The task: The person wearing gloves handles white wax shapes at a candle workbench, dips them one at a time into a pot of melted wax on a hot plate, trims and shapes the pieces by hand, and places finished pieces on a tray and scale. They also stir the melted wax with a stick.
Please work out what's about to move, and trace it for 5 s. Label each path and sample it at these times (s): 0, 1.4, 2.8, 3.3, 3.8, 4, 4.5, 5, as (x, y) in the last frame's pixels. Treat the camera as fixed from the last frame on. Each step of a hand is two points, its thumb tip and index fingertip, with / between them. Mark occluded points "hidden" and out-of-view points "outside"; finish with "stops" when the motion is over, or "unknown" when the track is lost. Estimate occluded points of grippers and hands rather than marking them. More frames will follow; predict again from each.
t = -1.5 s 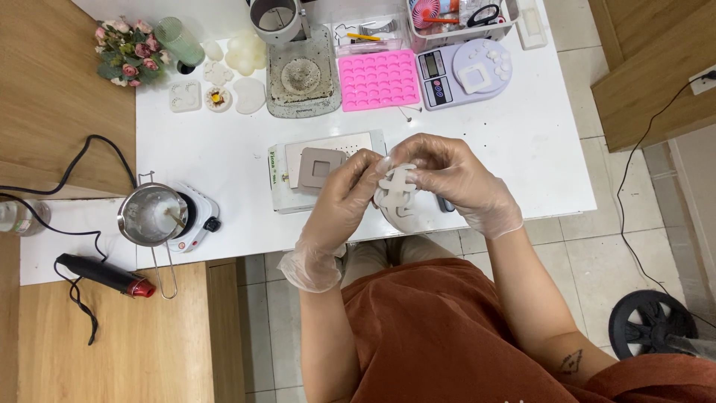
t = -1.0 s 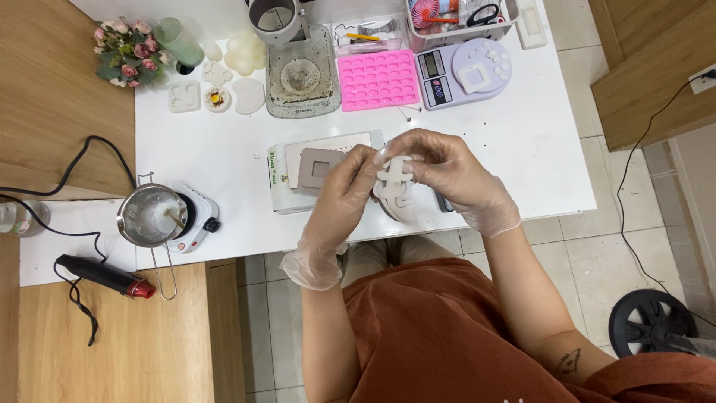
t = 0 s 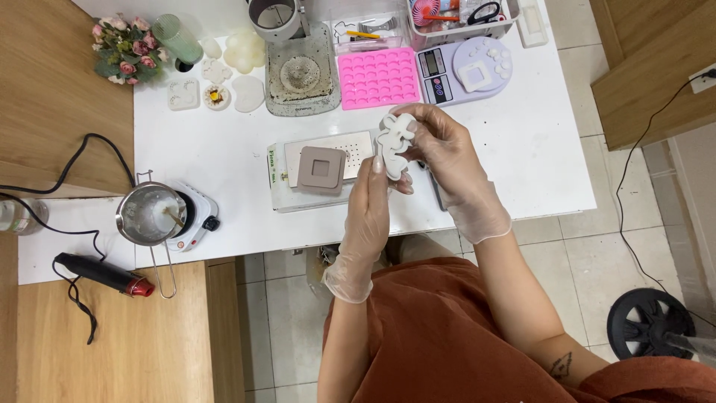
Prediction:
small grey-white silicone mold: (390, 153) (387, 160) (385, 164) (382, 164) (382, 164) (376, 166) (366, 149) (356, 151)
white wax figure with wick: (398, 130) (401, 138) (395, 141) (390, 144) (385, 144) (378, 143) (384, 144) (387, 152)
left hand: (378, 161)/(403, 163) (381, 176)/(396, 172) (374, 166)/(396, 170) (375, 170)/(392, 176) (377, 175)/(386, 175) (371, 170)/(378, 172) (374, 165)/(355, 175) (364, 167)/(347, 178)
right hand: (406, 123)/(394, 113) (410, 136)/(401, 127) (404, 138)/(403, 130) (402, 146)/(399, 130) (397, 145)/(389, 129) (414, 129)/(414, 113) (383, 147)/(381, 129) (388, 143)/(381, 132)

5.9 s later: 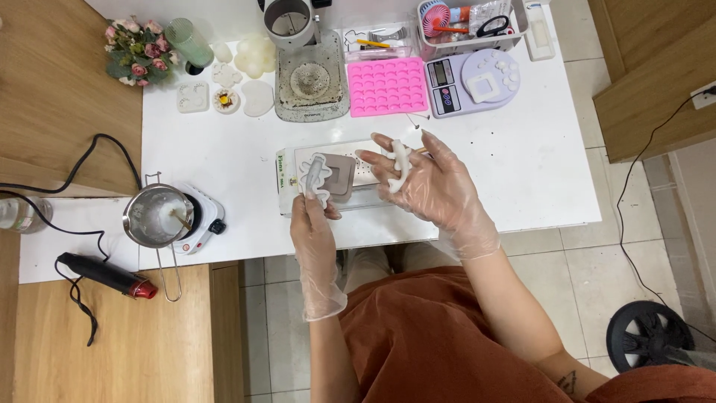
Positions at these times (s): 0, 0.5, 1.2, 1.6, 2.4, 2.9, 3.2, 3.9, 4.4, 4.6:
small grey-white silicone mold: (315, 179) (289, 191) (336, 162) (442, 180) (463, 164) stops
white wax figure with wick: (399, 165) (411, 165) (415, 169) (502, 184) (507, 163) (474, 168) (464, 185) (467, 208) (457, 203) (463, 197)
left hand: (309, 196)/(327, 203) (287, 204)/(306, 208) (335, 181)/(343, 171) (436, 190)/(451, 193) (469, 160)/(492, 167) (426, 167)/(431, 158) (443, 185)/(433, 182) (456, 196)/(451, 202) (454, 193)/(444, 206) (459, 187)/(449, 198)
right hand: (427, 133)/(375, 136) (407, 146)/(387, 149) (405, 180)/(401, 170) (492, 192)/(490, 181) (523, 148)/(488, 157) (482, 153)/(434, 155) (474, 176)/(425, 160) (475, 193)/(422, 183) (466, 199)/(445, 187) (465, 198)/(448, 183)

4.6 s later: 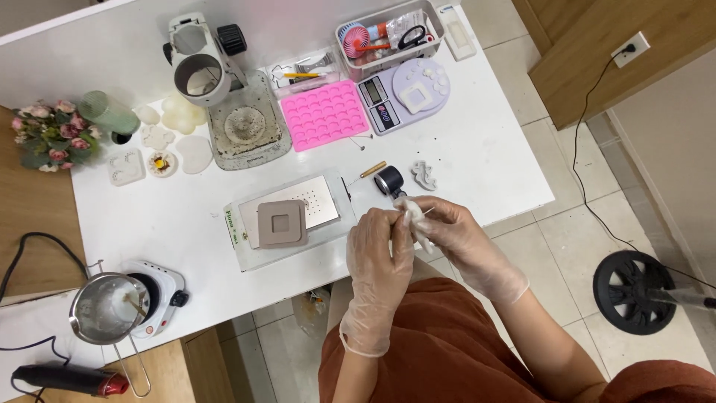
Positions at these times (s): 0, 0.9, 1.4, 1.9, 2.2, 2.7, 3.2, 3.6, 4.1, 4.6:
white wax figure with wick: (416, 219) (410, 191) (448, 141) (459, 108) (462, 110) (464, 112) (470, 113) (474, 90) (473, 118) (419, 179)
white square wax frame: (415, 96) (415, 96) (415, 96) (415, 96) (415, 96) (398, 101) (403, 111) (455, 76) (445, 128) (385, 166)
left hand: (407, 216)/(401, 227) (400, 183)/(394, 188) (395, 125)/(393, 131) (405, 107)/(396, 102) (406, 116)/(384, 90) (402, 129)/(385, 96) (400, 124)/(394, 118) (439, 105)/(432, 92) (412, 128)/(412, 114) (380, 171)/(387, 144)
right hand: (417, 223)/(400, 206) (412, 186)/(399, 177) (461, 136)/(426, 138) (464, 107)/(459, 104) (463, 104)/(451, 106) (465, 100)/(465, 92) (475, 106)/(463, 110) (479, 86)/(464, 82) (484, 113)/(462, 102) (433, 177)/(408, 158)

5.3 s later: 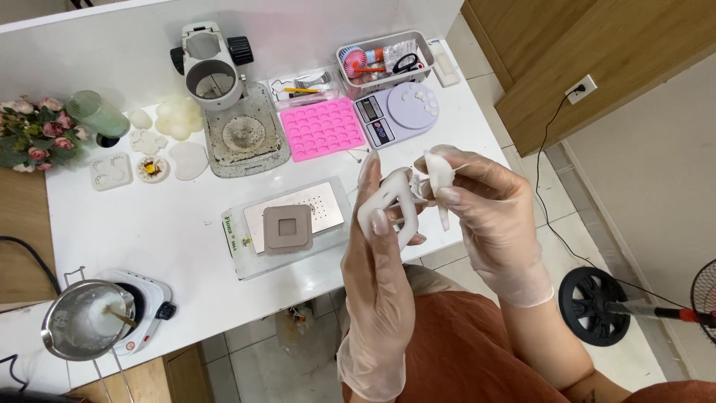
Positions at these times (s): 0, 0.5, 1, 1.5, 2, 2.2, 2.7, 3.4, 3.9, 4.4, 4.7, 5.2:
white wax figure with wick: (440, 185) (463, 189) (470, 199) (480, 208) (486, 211) (485, 212) (480, 214) (479, 202) (468, 201) (463, 202) stops
white square wax frame: (389, 210) (443, 219) (461, 223) (469, 232) (476, 236) (476, 237) (472, 238) (469, 230) (456, 223) (444, 218) (443, 220) (449, 223)
left hand: (371, 216)/(367, 163) (423, 241)/(421, 178) (443, 245)/(431, 181) (466, 263)/(442, 193) (475, 263)/(450, 205) (478, 263)/(453, 204) (474, 260)/(451, 197) (476, 256)/(450, 191) (461, 249)/(444, 192) (446, 242)/(423, 182) (450, 242)/(428, 184) (457, 244)/(432, 186)
right hand: (446, 193)/(441, 160) (466, 200)/(465, 167) (473, 215)/(480, 183) (484, 225)/(493, 198) (496, 226)/(498, 203) (495, 224)/(498, 203) (489, 224)/(492, 206) (489, 207)/(492, 193) (473, 204)/(480, 186) (469, 210)/(478, 181) (468, 213)/(471, 183) (468, 212)/(477, 186)

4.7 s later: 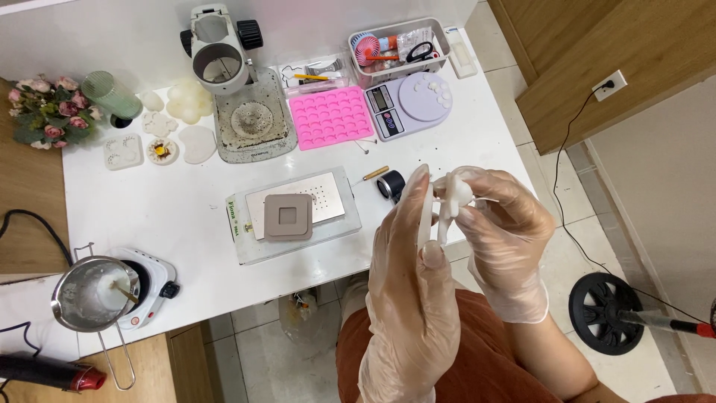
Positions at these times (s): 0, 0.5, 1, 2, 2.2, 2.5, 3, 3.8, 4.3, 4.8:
white wax figure with wick: (453, 200) (455, 200) (481, 188) (436, 205) (421, 205) (399, 220) (408, 220) (385, 237) (324, 196) (330, 204)
white square wax frame: (426, 217) (432, 221) (409, 221) (287, 219) (290, 214) (290, 214) (290, 214) (290, 214) (290, 214) (273, 207)
left hand: (430, 241)/(417, 180) (436, 243)/(421, 183) (360, 214)/(413, 164) (275, 214)/(259, 200) (276, 214)/(250, 209) (374, 222)/(376, 225) (394, 223)/(390, 233) (363, 231)/(372, 249) (322, 226)/(279, 184) (302, 225)/(253, 194)
right hand: (459, 213)/(465, 182) (460, 212)/(472, 186) (494, 179)/(481, 156) (445, 188)/(432, 177) (437, 192)/(424, 179) (417, 207)/(411, 194) (403, 222)/(393, 207) (384, 246)/(373, 218) (328, 199)/(322, 179) (333, 200)/(332, 170)

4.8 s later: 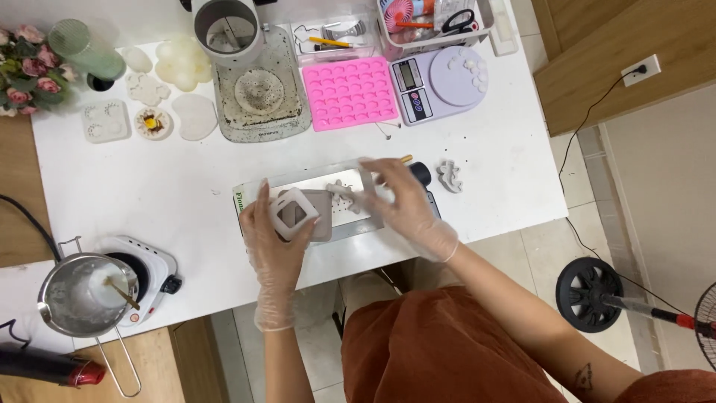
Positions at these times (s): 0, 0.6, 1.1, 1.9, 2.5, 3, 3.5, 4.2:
white square wax frame: (293, 214) (254, 235) (259, 309) (71, 394) (46, 396) (69, 369) (73, 360) (44, 377)
wooden-handled needle tool: (404, 160) (422, 146) (438, 133) (184, 321) (144, 322) (144, 304) (135, 304) (117, 313)
left hand: (317, 221)/(262, 183) (224, 243)/(235, 224) (202, 314)/(216, 250) (73, 365)/(120, 301) (59, 367)/(117, 304) (65, 357)/(116, 300) (67, 351)/(118, 299) (58, 350)/(117, 303)
right hand: (357, 199)/(358, 162) (401, 157)/(397, 157) (436, 136)/(438, 130) (183, 319)/(184, 306) (155, 321)/(150, 312) (156, 301)/(150, 294) (149, 307)/(142, 295) (141, 312)/(123, 311)

